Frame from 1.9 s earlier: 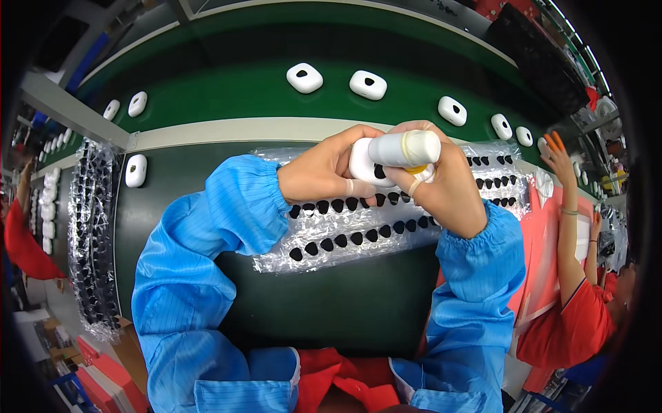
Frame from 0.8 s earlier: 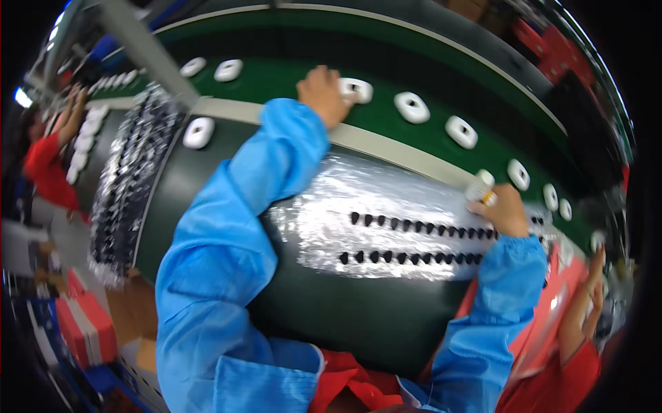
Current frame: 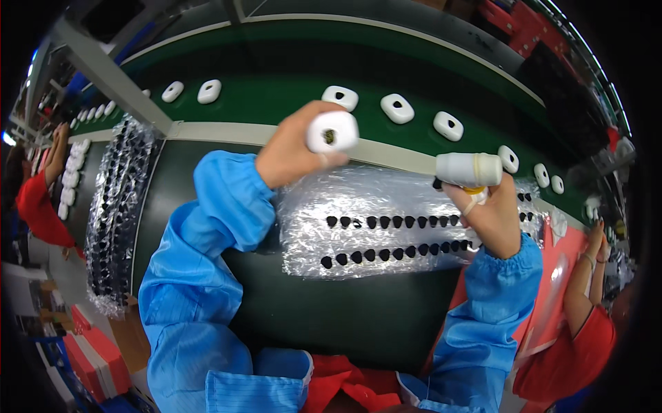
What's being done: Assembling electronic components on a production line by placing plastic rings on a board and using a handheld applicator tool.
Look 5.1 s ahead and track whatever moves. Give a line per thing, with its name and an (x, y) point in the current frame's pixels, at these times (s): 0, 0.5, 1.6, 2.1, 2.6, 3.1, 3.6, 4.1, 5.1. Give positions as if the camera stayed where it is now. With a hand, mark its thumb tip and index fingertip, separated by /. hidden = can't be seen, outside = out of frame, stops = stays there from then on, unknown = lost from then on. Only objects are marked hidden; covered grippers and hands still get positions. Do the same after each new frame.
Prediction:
white applicator bottle with yellow part: (469, 170) (450, 173) (479, 163) (473, 155) (444, 175) (443, 180) (477, 161) (474, 162) (455, 169)
white rounded case: (332, 133) (421, 179) (364, 104) stops
white rounded case: (209, 91) (209, 91) hidden (325, 86) (433, 182) (414, 173) (348, 105) (368, 111) (368, 111)
white rounded case: (173, 92) (173, 92) (173, 92) (173, 92) (173, 92) (173, 92) (173, 92) (234, 84) (413, 160)
left hand: (341, 159)/(341, 113) (429, 212)/(439, 169) (273, 82)/(245, 64) (318, 99)/(312, 75) (413, 207)/(428, 163) (411, 195)/(416, 160) (342, 112)/(326, 94) (232, 95)/(213, 86) (397, 180)/(410, 138)
right hand: (447, 186)/(450, 166) (437, 192)/(446, 165) (471, 185)/(482, 173) (462, 177)/(467, 167) (427, 192)/(436, 164) (422, 193)/(439, 163) (461, 179)/(472, 160) (466, 184)/(470, 175) (437, 184)/(442, 159)

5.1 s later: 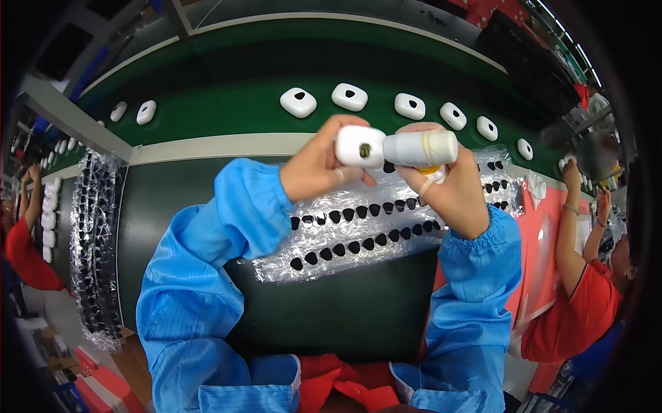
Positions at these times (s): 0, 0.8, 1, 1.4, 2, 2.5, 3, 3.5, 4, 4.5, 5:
white applicator bottle with yellow part: (420, 149) (406, 161) (386, 160) (448, 142) (445, 131) (410, 144) (392, 157) (410, 142) (373, 159) (371, 166) (375, 164)
white rounded case: (360, 147) (348, 158) (345, 159) (274, 97) (320, 97) stops
white rounded case: (146, 112) (146, 112) (146, 112) (146, 112) (191, 96) (385, 147) (357, 149) (354, 146) (258, 94) stops
left hand: (359, 170)/(368, 123) (371, 183)/(374, 143) (369, 182)/(371, 146) (275, 100)/(258, 85) (199, 102)/(185, 91) (366, 184)/(378, 137) (375, 187)/(378, 144) (366, 171)/(363, 132) (292, 90)/(286, 73) (46, 299)/outside (64, 308)/(335, 391)
right hand: (402, 168)/(404, 140) (380, 179)/(396, 138) (382, 178)/(385, 147) (445, 166)/(456, 152) (439, 155)/(446, 143) (396, 164)/(400, 141) (382, 175)/(392, 136) (392, 161)/(405, 127) (367, 173)/(373, 156) (364, 179)/(375, 163) (370, 178)/(378, 160)

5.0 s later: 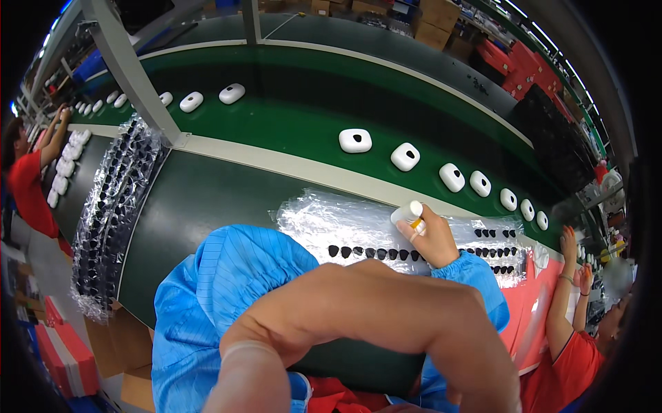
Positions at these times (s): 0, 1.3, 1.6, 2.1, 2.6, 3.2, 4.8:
white applicator bottle with yellow part: (408, 215) (407, 214) (406, 215) (406, 214) (405, 214) (442, 213) (455, 209)
white rounded case: (232, 93) (232, 93) (232, 93) (232, 93) (232, 93) (290, 101) (431, 209)
left hand: (228, 296)/(445, 356) (322, 295)/(448, 331) (344, 288)/(450, 325) (359, 268)/(447, 308) (365, 253)/(447, 297) (305, 102)/(279, 79) (425, 236)/(437, 195)

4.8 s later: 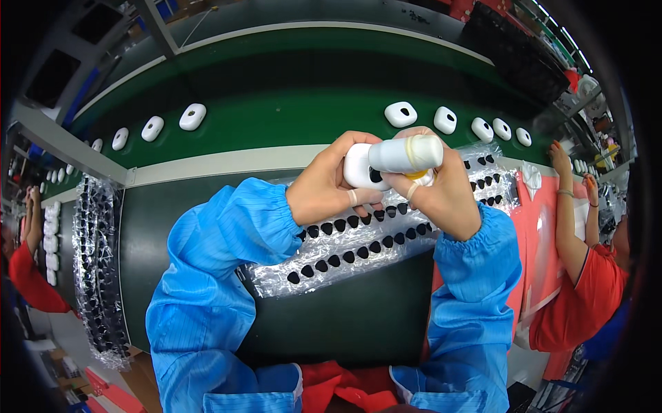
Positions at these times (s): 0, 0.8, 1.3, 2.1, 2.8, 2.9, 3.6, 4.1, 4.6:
white applicator bottle with yellow part: (405, 155) (400, 145) (460, 141) (406, 155) (388, 157) (410, 157) (434, 151) (484, 117) (480, 128)
white rounded case: (365, 167) (352, 152) (432, 118) stops
white rounded case: (192, 117) (192, 117) (230, 127) (353, 169) (333, 165) (339, 164) (341, 154) (294, 109) (360, 112)
white rounded case: (152, 128) (152, 128) (152, 128) (152, 128) (152, 128) (152, 128) (152, 128) (152, 128) (221, 109)
left hand: (380, 195)/(383, 145) (367, 174)/(367, 137) (249, 102)/(219, 84) (369, 195)/(375, 146) (374, 187)/(375, 143) (372, 186)/(372, 144) (363, 176)/(361, 131) (300, 123)/(287, 99) (246, 113)/(217, 98)
right hand: (386, 173)/(394, 144) (389, 166)/(395, 135) (457, 164)/(468, 150) (391, 175)/(392, 153) (381, 177)/(396, 128) (379, 179)/(392, 132) (392, 165)/(412, 124) (464, 135)/(475, 124) (474, 148)/(480, 139)

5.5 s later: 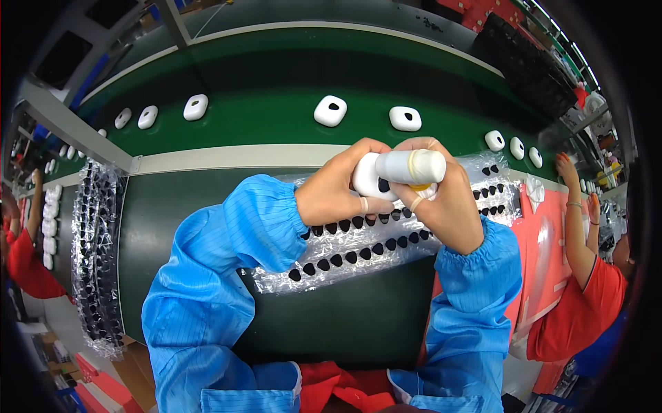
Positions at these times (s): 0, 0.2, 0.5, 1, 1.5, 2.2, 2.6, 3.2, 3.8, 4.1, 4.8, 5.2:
white applicator bottle with yellow part: (411, 167) (402, 169) (386, 170) (498, 129) (486, 153) (407, 162) (393, 164) (466, 131) (510, 149) (528, 127) (423, 134) (380, 147)
white rounded case: (373, 177) (362, 175) (347, 166) (295, 106) (329, 119) stops
white rounded case: (195, 106) (195, 106) (195, 106) (195, 106) (232, 95) (374, 180) (354, 177) (287, 114) (292, 121) stops
white rounded case: (148, 117) (148, 117) (148, 117) (148, 117) (148, 117) (148, 117) (148, 117) (148, 117) (185, 108) (194, 105) (210, 209) (200, 205)
left hand: (388, 205)/(396, 160) (385, 198)/(392, 155) (377, 192)/(384, 149) (291, 107)/(277, 88) (233, 106)/(222, 86) (379, 204)/(383, 154) (378, 197)/(381, 156) (299, 128)/(284, 102) (222, 104)/(193, 94) (234, 102)/(211, 91) (374, 191)/(374, 137) (354, 194)/(359, 139)
right hand: (395, 185)/(399, 160) (393, 183)/(402, 155) (382, 188)/(394, 149) (479, 140)/(488, 130) (485, 172)/(497, 158) (390, 183)/(395, 157) (383, 184)/(394, 144) (457, 154)/(469, 141) (511, 166)/(513, 157) (520, 138)/(522, 134) (403, 159)/(408, 128) (367, 170)/(368, 137)

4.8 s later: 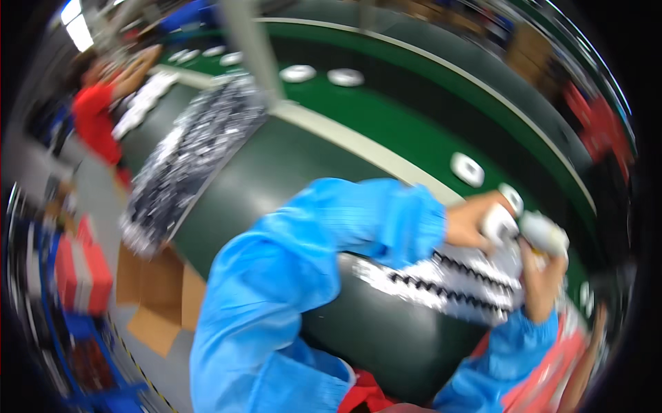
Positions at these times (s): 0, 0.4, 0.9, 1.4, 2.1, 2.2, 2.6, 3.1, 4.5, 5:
white applicator bottle with yellow part: (543, 233) (518, 227) (510, 217) (516, 229) (522, 231) (485, 217) (482, 225) (487, 222) (476, 217) (507, 207)
clear plastic sheet with black pieces: (455, 279) (455, 279) (455, 279) (455, 279) (455, 279) (455, 279) (455, 279) (440, 257) (479, 257) (479, 257)
white rounded case: (499, 224) (498, 222) (473, 239) (479, 234) (469, 205) (461, 198) (449, 149) stops
white rounded case: (345, 77) (345, 77) (345, 77) (345, 77) (345, 77) (345, 77) (345, 77) (345, 77) (345, 77) (481, 188)
left hand: (492, 255)/(511, 216) (481, 250)/(505, 213) (487, 249)/(500, 209) (485, 247)/(501, 207) (470, 227)/(481, 193) (479, 235)/(489, 202) (454, 162)/(446, 135) (393, 267)/(439, 226) (420, 117)/(410, 84) (461, 214)/(477, 181)
right hand: (523, 244)/(536, 223) (502, 238)/(514, 215) (497, 237)/(510, 213) (496, 239)/(519, 213) (498, 235)/(520, 204) (490, 236)/(504, 210) (472, 241)/(480, 220) (480, 251)/(486, 219) (465, 237)/(470, 220) (489, 216)/(497, 201)

